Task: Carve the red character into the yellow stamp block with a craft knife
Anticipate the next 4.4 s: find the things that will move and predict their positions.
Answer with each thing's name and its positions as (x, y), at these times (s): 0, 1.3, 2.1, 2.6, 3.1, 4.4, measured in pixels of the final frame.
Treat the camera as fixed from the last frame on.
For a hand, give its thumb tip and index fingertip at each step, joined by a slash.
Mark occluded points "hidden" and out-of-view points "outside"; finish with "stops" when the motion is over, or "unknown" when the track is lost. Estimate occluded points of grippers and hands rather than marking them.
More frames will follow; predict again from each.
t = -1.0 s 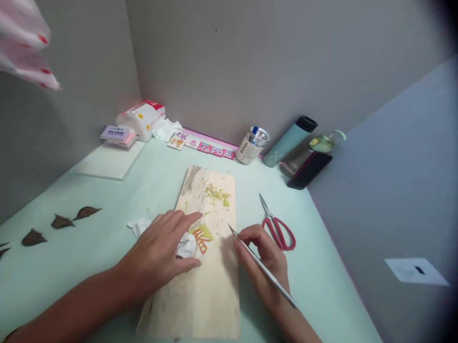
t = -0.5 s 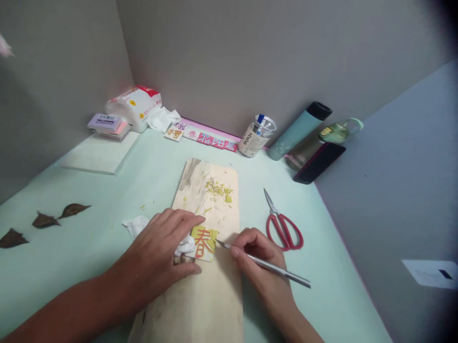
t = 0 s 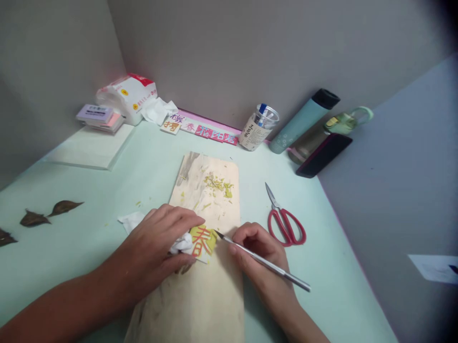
silver craft knife: (263, 261) (264, 259) (266, 256) (266, 255) (275, 254) (270, 254)
right hand: (229, 243)/(236, 249) (230, 241)/(237, 246) (232, 235)/(240, 241) (234, 236)/(241, 241) (239, 235)/(244, 240) (241, 234)/(240, 234)

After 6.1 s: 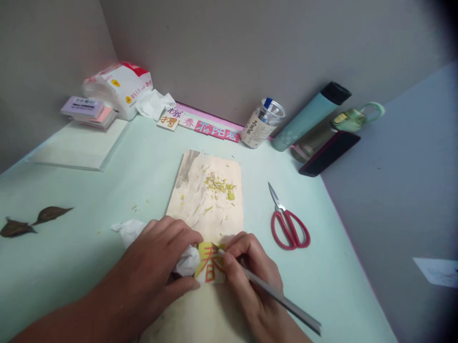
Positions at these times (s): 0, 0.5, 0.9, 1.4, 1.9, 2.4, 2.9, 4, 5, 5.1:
silver craft knife: (266, 288) (266, 287) (268, 283) (267, 282) (266, 292) (266, 302) (266, 298) (267, 312) (273, 320) (273, 319)
crumpled white tissue: (187, 261) (187, 261) (187, 261) (188, 262) (183, 270) (187, 274) (188, 258) stops
left hand: (193, 273)/(200, 252) (191, 272)/(201, 252) (189, 273)/(201, 251) (195, 281)/(195, 256) (195, 264)/(185, 274) (187, 269)/(222, 243) (194, 263)/(212, 241) stops
right hand: (228, 252)/(230, 270) (229, 251)/(232, 271) (227, 253)/(232, 269) (227, 253)/(230, 270) (224, 261)/(228, 284) (219, 267)/(230, 287) (218, 261)/(228, 285) (219, 265)/(230, 287) (223, 272)/(233, 292) (222, 270)/(234, 291)

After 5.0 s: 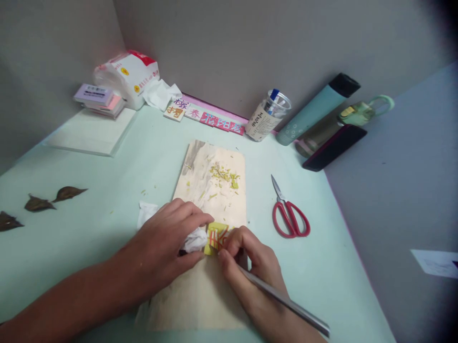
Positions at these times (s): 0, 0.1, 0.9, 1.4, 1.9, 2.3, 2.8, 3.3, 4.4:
silver craft knife: (272, 291) (272, 289) (267, 297) (268, 294) (269, 295) (270, 295) (287, 267) (289, 254) (266, 255)
left hand: (199, 245)/(216, 225) (199, 245)/(216, 225) (196, 245)/(215, 226) (196, 245)/(214, 226) (196, 244)/(214, 226) (196, 243)/(214, 226) (196, 242)/(214, 228) (198, 240)/(208, 224) (195, 250)/(206, 230)
right hand: (226, 250)/(236, 266) (226, 248)/(237, 266) (224, 249)/(231, 265) (223, 249)/(231, 265) (223, 254)/(233, 269) (223, 253)/(232, 269) (234, 236)/(249, 250) (239, 237)/(249, 242) (223, 236)/(221, 245)

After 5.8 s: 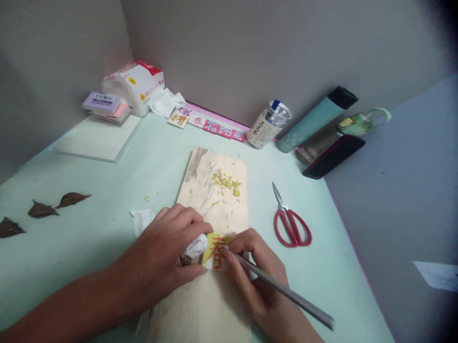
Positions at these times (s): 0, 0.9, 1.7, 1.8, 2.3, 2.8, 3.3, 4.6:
yellow stamp block with red character: (216, 252) (216, 252) (210, 269) stops
silver craft knife: (277, 286) (269, 295) (277, 288) (278, 289) (276, 278) (276, 275) (276, 273) (278, 290)
crumpled white tissue: (195, 247) (195, 248) (196, 258) stops
left hand: (194, 257)/(211, 240) (197, 258)/(213, 241) (194, 292)/(216, 247) (203, 285)/(217, 252) (210, 284)/(218, 250) (211, 283)/(217, 249) (214, 284)/(218, 249) (206, 283)/(212, 249)
right hand: (232, 253)/(229, 263) (227, 252)/(223, 260) (229, 260)/(232, 273) (231, 259)/(233, 274) (231, 256)/(235, 272) (231, 258)/(237, 273) (232, 257)/(238, 273) (232, 256)/(244, 273)

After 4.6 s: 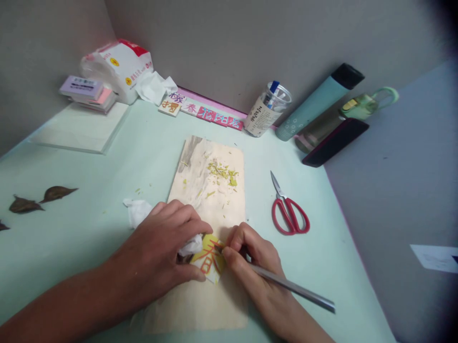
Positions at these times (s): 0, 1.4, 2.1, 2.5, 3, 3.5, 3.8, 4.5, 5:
yellow stamp block with red character: (209, 258) (211, 253) (213, 245) (214, 244) (214, 245) (214, 245) (215, 250) (215, 251) (217, 242)
silver craft knife: (274, 278) (271, 274) (273, 282) (273, 289) (275, 289) (275, 289) (277, 312) (280, 299) (284, 264)
crumpled white tissue: (191, 246) (188, 257) (190, 254) (190, 253) (190, 253) (190, 251) (190, 251) (190, 250) (195, 247)
left hand: (203, 272)/(208, 239) (192, 252)/(199, 254) (200, 254)/(199, 251) (199, 256)/(199, 252) (198, 255)/(198, 252) (202, 253)/(214, 230) (195, 249)/(217, 223) (195, 250)/(218, 227) (208, 264)/(207, 228)
right hand: (227, 246)/(239, 262) (222, 248)/(237, 263) (223, 247)/(238, 267) (221, 249)/(237, 267) (224, 252)/(240, 269) (224, 257)/(241, 270) (224, 260)/(240, 279) (227, 268)/(245, 282) (233, 237)/(250, 251)

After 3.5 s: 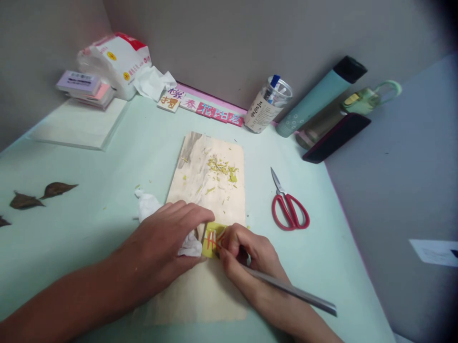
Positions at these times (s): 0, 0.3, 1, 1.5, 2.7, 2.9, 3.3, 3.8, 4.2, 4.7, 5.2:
yellow stamp block with red character: (214, 240) (215, 245) (216, 246) (217, 237) (217, 257) stops
silver craft knife: (275, 282) (277, 304) (279, 291) (284, 258) (284, 276) (285, 271) (284, 286) (286, 287) (290, 286) (288, 273) (293, 273)
crumpled white tissue: (190, 246) (190, 246) (191, 245) (195, 242) (198, 254) stops
left hand: (202, 247)/(214, 225) (196, 244)/(217, 219) (195, 245)/(218, 222) (209, 259)/(207, 224) (204, 269)/(224, 234) (203, 269)/(224, 235) (209, 265)/(223, 236) (211, 264)/(223, 236) (211, 267)/(222, 237) (207, 270)/(219, 238) (209, 272)/(218, 237)
right hand: (224, 251)/(240, 264) (224, 255)/(240, 272) (227, 262)/(245, 275) (233, 232)/(250, 245) (232, 242)/(248, 260) (232, 241)/(249, 258) (233, 244)/(247, 259) (236, 246)/(250, 263) (239, 247)/(253, 264) (234, 243)/(253, 260) (235, 243)/(254, 261)

